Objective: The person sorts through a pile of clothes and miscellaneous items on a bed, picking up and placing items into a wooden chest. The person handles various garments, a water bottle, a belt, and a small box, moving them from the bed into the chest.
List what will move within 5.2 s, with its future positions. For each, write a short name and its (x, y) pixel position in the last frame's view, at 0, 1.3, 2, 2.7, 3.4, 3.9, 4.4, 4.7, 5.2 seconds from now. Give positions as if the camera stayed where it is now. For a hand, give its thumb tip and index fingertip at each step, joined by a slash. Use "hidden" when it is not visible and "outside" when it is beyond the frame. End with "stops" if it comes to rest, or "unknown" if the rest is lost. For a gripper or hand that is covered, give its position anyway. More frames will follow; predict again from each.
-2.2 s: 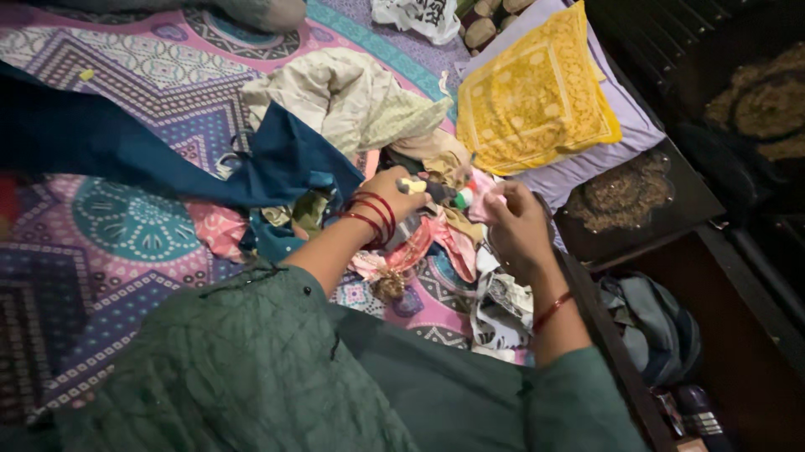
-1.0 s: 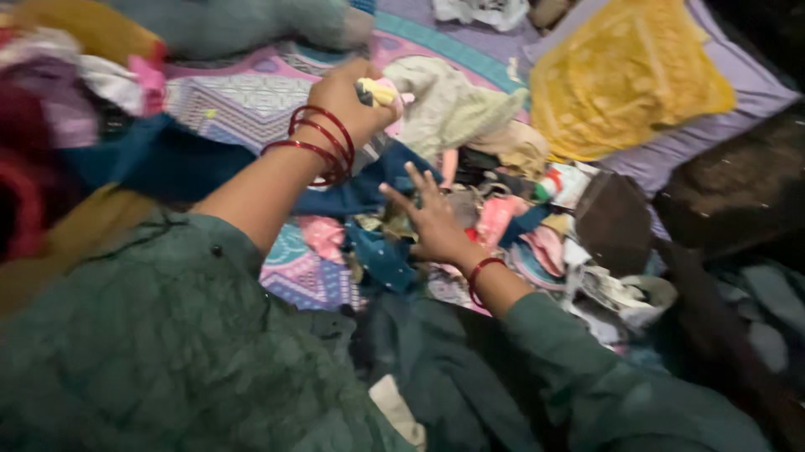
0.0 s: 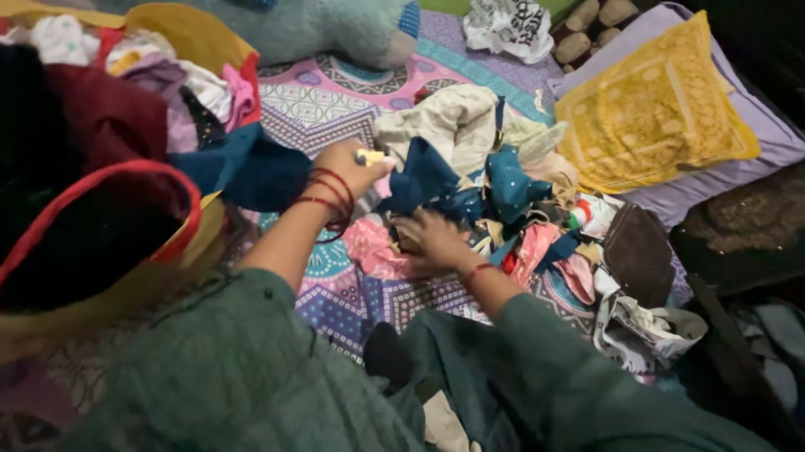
bunch of small yellow, grey and pink socks: (375, 161) (344, 109) (388, 187) (385, 207) (374, 232) (422, 199) (417, 205) (422, 209) (396, 181)
small red sock: (508, 264) (508, 264) (508, 264) (508, 264) (500, 270) (431, 216) (417, 225) (448, 210) (423, 195)
pink patterned cloth: (375, 249) (667, 98) (533, 226) stops
left hand: (392, 168)/(374, 166) (362, 114)/(347, 114) (400, 196)/(389, 183) (396, 218)/(398, 211) (378, 247)/(377, 234) (439, 200)/(435, 174) (434, 205)/(430, 193) (427, 199)/(425, 180) (408, 174)/(415, 171)
right hand: (407, 262)/(396, 222) (701, 101)/(709, 87) (462, 286)/(451, 264) (475, 232)/(473, 226) (517, 231)/(511, 231) (466, 194)/(470, 180) (437, 213)/(423, 193) (451, 196)/(445, 192) (404, 198)/(430, 143)

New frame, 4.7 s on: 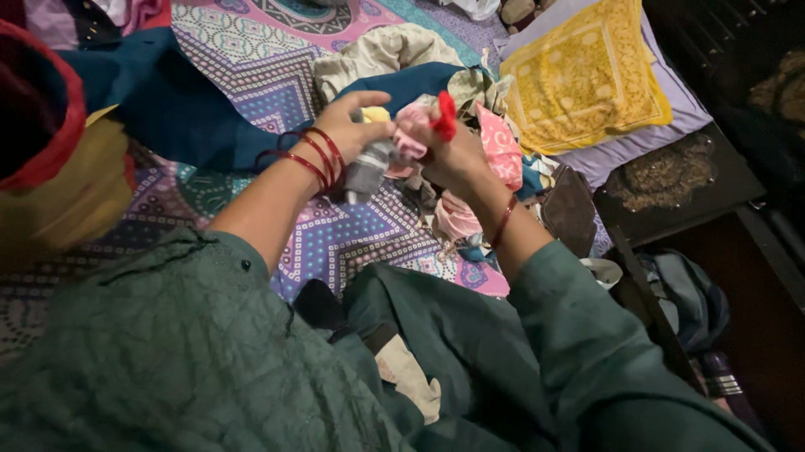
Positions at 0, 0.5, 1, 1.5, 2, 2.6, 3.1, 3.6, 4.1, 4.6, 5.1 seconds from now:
bunch of small yellow, grey and pink socks: (380, 136) (349, 101) (356, 98) (359, 93) (331, 93) (327, 90) (330, 92) (329, 101) (331, 97) (298, 55) (290, 59)
small red sock: (445, 117) (425, 90) (461, 84) (500, 79) (448, 85) (439, 81) (434, 85) (422, 81) (443, 83) (368, 41) (341, 29)
pink patterned cloth: (499, 148) (499, 148) (489, 140) (460, 69) (394, 100) (388, 146) (424, 165) (400, 215) stops
bunch of teal patterned fabric scraps: (533, 177) (533, 177) (533, 177) (492, 129) (452, 128) (440, 181) (505, 173) (505, 173) (483, 177) (527, 184) (527, 184)
dark grey sock: hidden hidden hidden hidden hidden hidden (505, 145) (505, 145) (498, 149) (453, 95) (329, 169)
left hand: (386, 124)/(383, 102) (364, 93)/(371, 91) (373, 113)/(368, 92) (375, 111)/(375, 91) (349, 107)/(345, 85) (345, 101)/(338, 79) (345, 107)/(339, 83) (344, 117)/(339, 95) (348, 107)/(341, 85) (314, 70)/(308, 41) (305, 77)/(299, 49)
right hand: (414, 121)/(406, 117) (360, 121)/(392, 54) (474, 164)/(527, 157) (401, 114)/(400, 113) (407, 159)/(440, 125) (458, 177)/(452, 162) (434, 185)/(444, 143) (410, 227)/(392, 219) (463, 174)/(482, 161) (460, 54)/(462, 51) (396, 149)/(394, 139)

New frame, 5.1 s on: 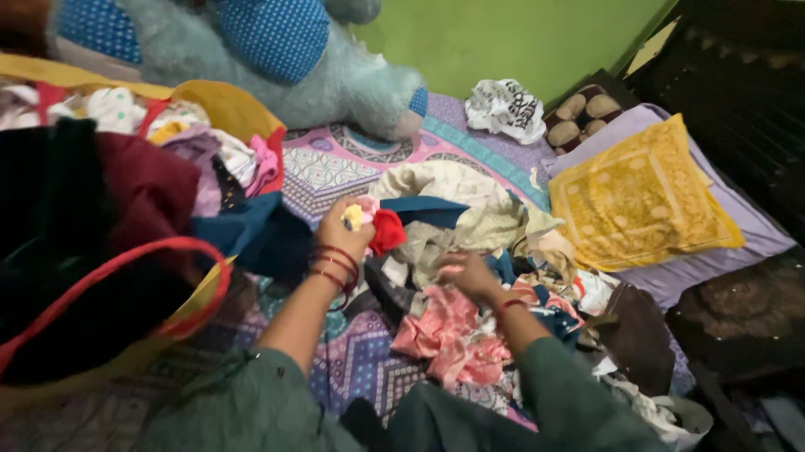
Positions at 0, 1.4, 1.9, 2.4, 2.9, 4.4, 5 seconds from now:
bunch of small yellow, grey and pink socks: (356, 216) (357, 232) (362, 222) (414, 239) (433, 246) hidden hidden
small red sock: (386, 231) (383, 250) (389, 239) (438, 261) hidden hidden hidden
peach cap: (450, 265) (453, 259) (492, 209) (490, 178) (501, 251) (467, 227) (538, 183)
left hand: (366, 227)/(363, 209) (370, 241)/(367, 227) (375, 231)/(374, 214) (427, 246)/(429, 223) (439, 259)/(448, 231) (456, 214)/(468, 209) (527, 115)/(551, 133)
right hand: (442, 275)/(439, 266) (467, 249)/(468, 256) (550, 175)/(549, 183) (588, 188)/(558, 177) (571, 252)/(581, 246) (493, 266)/(520, 224) (494, 251)/(592, 170)

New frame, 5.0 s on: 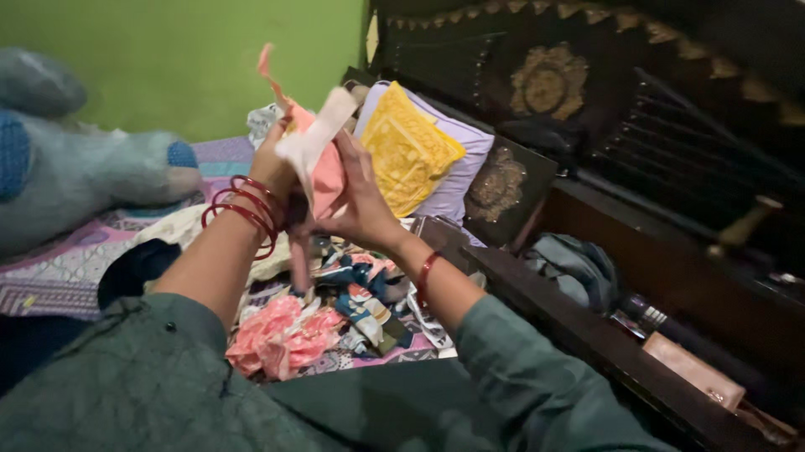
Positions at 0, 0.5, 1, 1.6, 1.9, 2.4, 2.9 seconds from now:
peach cap: (317, 163) (365, 137) (556, 45) (678, 165) (723, 232) (745, 329) (785, 377)
dark wooden chest lid: (604, 358) (604, 358) (604, 358) (604, 358) (604, 358) (604, 358) (678, 445)
left hand: (285, 117)/(313, 125) (377, 104)/(363, 121) (514, 64)/(473, 43) (687, 187)/(691, 136) (722, 237)/(723, 215) (704, 338)/(697, 314) (688, 373)/(677, 355)
right hand: (307, 228)/(335, 130) (337, 165)/(368, 114) (580, 34)/(595, 32) (707, 153)/(670, 147) (739, 242)/(738, 222) (747, 341)/(777, 336) (779, 384)/outside

